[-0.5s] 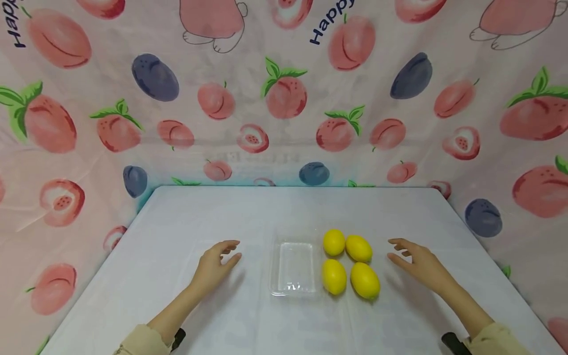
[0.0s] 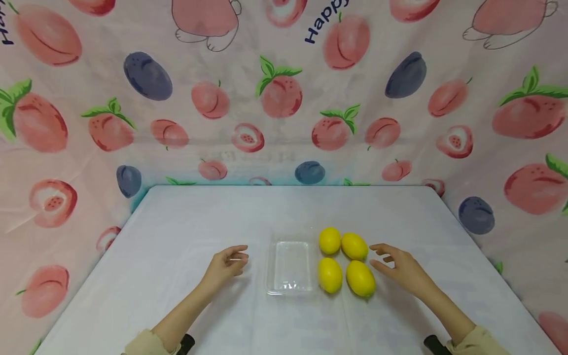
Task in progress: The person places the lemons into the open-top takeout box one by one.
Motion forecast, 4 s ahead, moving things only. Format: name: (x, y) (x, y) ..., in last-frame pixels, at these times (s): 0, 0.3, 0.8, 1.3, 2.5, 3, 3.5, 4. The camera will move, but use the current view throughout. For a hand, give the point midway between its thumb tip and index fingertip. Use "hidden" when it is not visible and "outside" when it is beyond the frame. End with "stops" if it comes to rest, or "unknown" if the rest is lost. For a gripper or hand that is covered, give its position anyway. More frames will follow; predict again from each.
yellow lemon: (360, 279) (360, 279) (360, 279) (358, 279) (350, 261) (346, 254) (322, 241) (301, 240)
left hand: (249, 254) (257, 260) (266, 267) (269, 270) stops
right hand: (370, 255) (364, 261) (356, 267) (353, 272) (347, 254) (341, 245) (318, 234) (298, 233)

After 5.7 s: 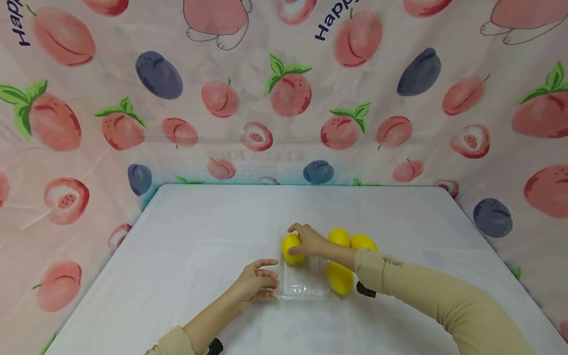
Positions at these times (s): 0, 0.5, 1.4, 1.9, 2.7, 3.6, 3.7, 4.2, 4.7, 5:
right hand: (290, 242) (293, 240) (304, 237) (312, 237) (332, 253) (337, 270) (337, 270) (335, 275) (340, 276) (345, 270)

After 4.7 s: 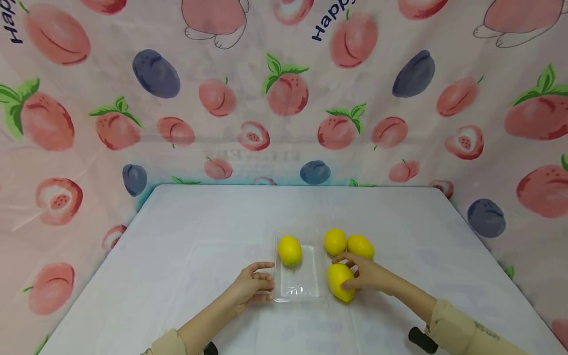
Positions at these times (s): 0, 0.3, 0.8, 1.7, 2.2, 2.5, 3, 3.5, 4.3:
yellow lemon: (342, 282) (345, 278) (344, 265) (332, 250) (323, 245) (316, 245) (309, 245) (310, 250) (309, 250)
right hand: (338, 275) (342, 269) (342, 256) (329, 243) (320, 238) (314, 238) (305, 240) (306, 244) (304, 246)

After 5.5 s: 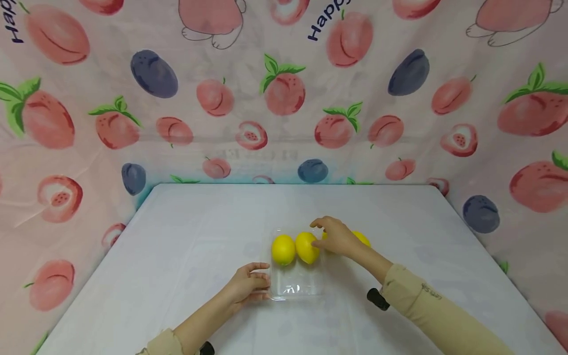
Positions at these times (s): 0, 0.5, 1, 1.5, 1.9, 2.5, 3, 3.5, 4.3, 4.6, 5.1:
yellow lemon: (360, 241) (360, 241) (360, 241) (360, 241) (356, 243) (357, 244) (358, 243) (359, 244) (344, 250) (333, 250) (316, 258)
right hand: (313, 235) (325, 231) (338, 231) (350, 234) (355, 239) (354, 240) (353, 237) (357, 238) (341, 242) (331, 244) (315, 251)

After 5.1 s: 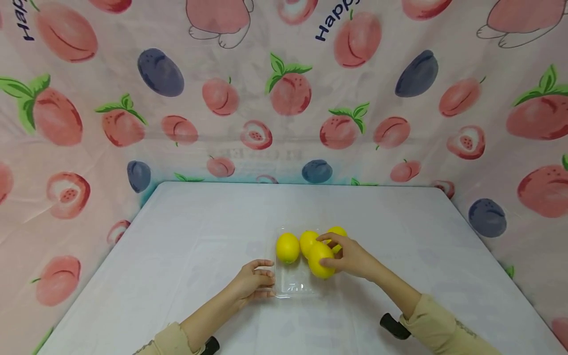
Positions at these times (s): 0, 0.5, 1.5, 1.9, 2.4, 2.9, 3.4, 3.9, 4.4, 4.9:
yellow lemon: (321, 259) (302, 269) (291, 276) stops
right hand: (319, 252) (300, 261) (287, 269) (287, 269) (293, 265) (309, 248) (322, 237) (337, 227) (342, 223) (338, 224)

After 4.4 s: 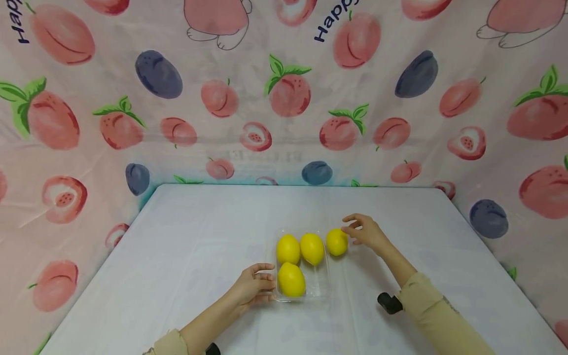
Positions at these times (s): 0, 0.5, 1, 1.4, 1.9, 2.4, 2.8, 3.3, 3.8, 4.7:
yellow lemon: (336, 242) (337, 242) (336, 245) (337, 246) (341, 247) (344, 251) (340, 252) (334, 254) (323, 263) (318, 280)
right hand: (343, 225) (338, 226) (335, 233) (335, 234) (339, 236) (341, 239) (338, 240) (330, 241) (321, 251) (313, 269)

